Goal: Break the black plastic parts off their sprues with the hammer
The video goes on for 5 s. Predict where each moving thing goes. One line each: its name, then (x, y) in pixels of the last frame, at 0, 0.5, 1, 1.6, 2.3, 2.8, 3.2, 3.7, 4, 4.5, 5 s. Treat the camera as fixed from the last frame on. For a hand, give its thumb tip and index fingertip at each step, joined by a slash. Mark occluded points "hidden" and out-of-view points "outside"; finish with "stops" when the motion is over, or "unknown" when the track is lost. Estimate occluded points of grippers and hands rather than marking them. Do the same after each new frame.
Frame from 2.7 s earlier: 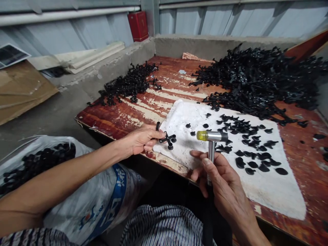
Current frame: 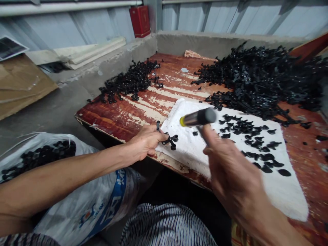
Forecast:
yellow-tipped hammer: (201, 129) (191, 131) (208, 140) (228, 152) (238, 137) (221, 122) (229, 120) (212, 128) (224, 129) (248, 135) (256, 146)
black plastic sprue piece: (168, 138) (169, 139) (186, 142) (187, 142) (185, 141) (185, 140) (183, 140) (184, 140) (184, 141) (203, 145) (203, 147)
left hand: (168, 136)/(167, 136) (169, 137)/(167, 136) (189, 132)/(185, 139) (191, 133)/(190, 139) (191, 134)/(187, 139) (191, 134)/(186, 138) (189, 133)/(186, 137) (190, 135)/(185, 137) (190, 134)/(185, 138) (200, 131)/(189, 136) (213, 131)/(205, 136)

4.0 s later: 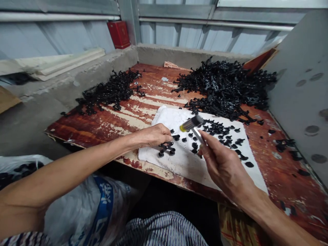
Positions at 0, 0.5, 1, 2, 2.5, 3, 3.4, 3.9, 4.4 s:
yellow-tipped hammer: (197, 134) (215, 137) (221, 146) (223, 158) (222, 165) (224, 166) (222, 162) stops
black plastic sprue piece: (166, 148) (182, 150) (181, 152) (179, 149) (182, 147) stops
left hand: (171, 140)/(167, 145) (177, 137)/(170, 142) (187, 137)/(183, 142) (184, 139)/(181, 146) (183, 139)/(182, 146) (184, 140)/(180, 146) (183, 139)/(178, 145) stops
right hand: (200, 146)/(191, 132) (200, 147)/(203, 150) (203, 157)/(207, 154) (212, 163)/(205, 160) (221, 178)/(213, 176) (224, 180)/(214, 172) (225, 178)/(214, 168) (221, 177)/(211, 167) (223, 177)/(211, 168)

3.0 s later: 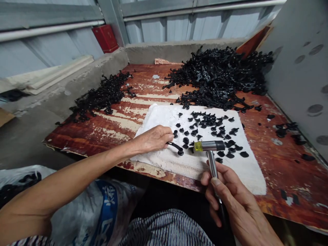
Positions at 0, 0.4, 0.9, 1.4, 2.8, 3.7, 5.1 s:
yellow-tipped hammer: (212, 160) (211, 156) (209, 157) (209, 157) (195, 127) (205, 125) hidden
black plastic sprue piece: (171, 144) (170, 143) (169, 143) (169, 143) (169, 144) (159, 135) hidden
left hand: (173, 137)/(169, 144) (172, 136)/(166, 143) (171, 137)/(166, 144) (172, 136)/(165, 143) (172, 136)/(164, 141) (168, 130)/(162, 134) unknown
right hand: (210, 175)/(203, 167) (212, 172)/(205, 162) (209, 172)/(203, 162) (210, 172)/(203, 163) (203, 152)/(195, 123) (204, 147)/(203, 126) unknown

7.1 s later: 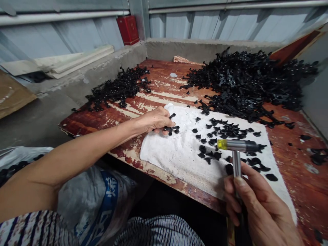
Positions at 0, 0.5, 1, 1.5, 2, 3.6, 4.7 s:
yellow-tipped hammer: (237, 161) (187, 128) (187, 126) (183, 126) (231, 127) (230, 145) (217, 132)
black plastic sprue piece: (171, 128) (170, 126) (169, 126) (169, 128) (176, 129) (189, 137) (187, 139)
left hand: (174, 125)/(171, 124) (175, 125)/(171, 123) (171, 126)/(171, 125) (172, 128)/(170, 127) (181, 123)/(178, 128) (191, 133)/(186, 137) (190, 133)/(185, 138)
right hand: (231, 175)/(228, 161) (198, 147)/(189, 124) (199, 147)/(187, 121) (196, 147)/(185, 123) (230, 144)/(230, 120) (237, 164)/(229, 138) (228, 146)/(218, 129)

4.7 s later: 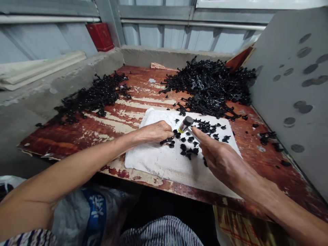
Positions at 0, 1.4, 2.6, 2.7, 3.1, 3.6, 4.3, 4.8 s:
yellow-tipped hammer: (190, 131) (220, 138) (219, 133) (218, 133) (218, 135) (232, 142) (240, 154) (238, 153)
black plastic sprue piece: (168, 141) (166, 146) (182, 143) (181, 145) (182, 142) (169, 133) (172, 132) (172, 133)
left hand: (171, 135)/(166, 140) (176, 141)/(180, 143) (176, 129)/(170, 130) (177, 131)/(175, 135) (182, 131)/(183, 144) (174, 124)/(172, 128) (178, 130)/(171, 125) (178, 131)/(171, 126)
right hand: (200, 142)/(191, 128) (210, 149)/(211, 156) (198, 141)/(208, 145) (197, 142)/(207, 144) (197, 144)/(205, 145) (210, 154)/(214, 154) (218, 163)/(222, 164) (217, 164)/(220, 164)

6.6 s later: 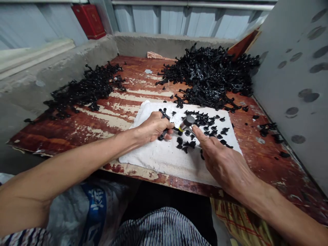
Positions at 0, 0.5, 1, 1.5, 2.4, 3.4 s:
yellow-tipped hammer: (191, 130) (215, 132) (185, 131) (197, 126) (212, 132) (220, 156)
black plastic sprue piece: (167, 127) (163, 140) (165, 152) (170, 141) (163, 141) (165, 147)
left hand: (174, 126)/(170, 119) (171, 135)/(171, 138) (171, 148)/(175, 155) (172, 131)/(168, 134) (174, 130)/(168, 138) (175, 141)/(178, 131)
right hand: (211, 148)/(197, 126) (213, 144)/(208, 143) (181, 144)/(187, 146) (184, 135)/(191, 139) (200, 138)/(200, 144) (209, 162)/(207, 169)

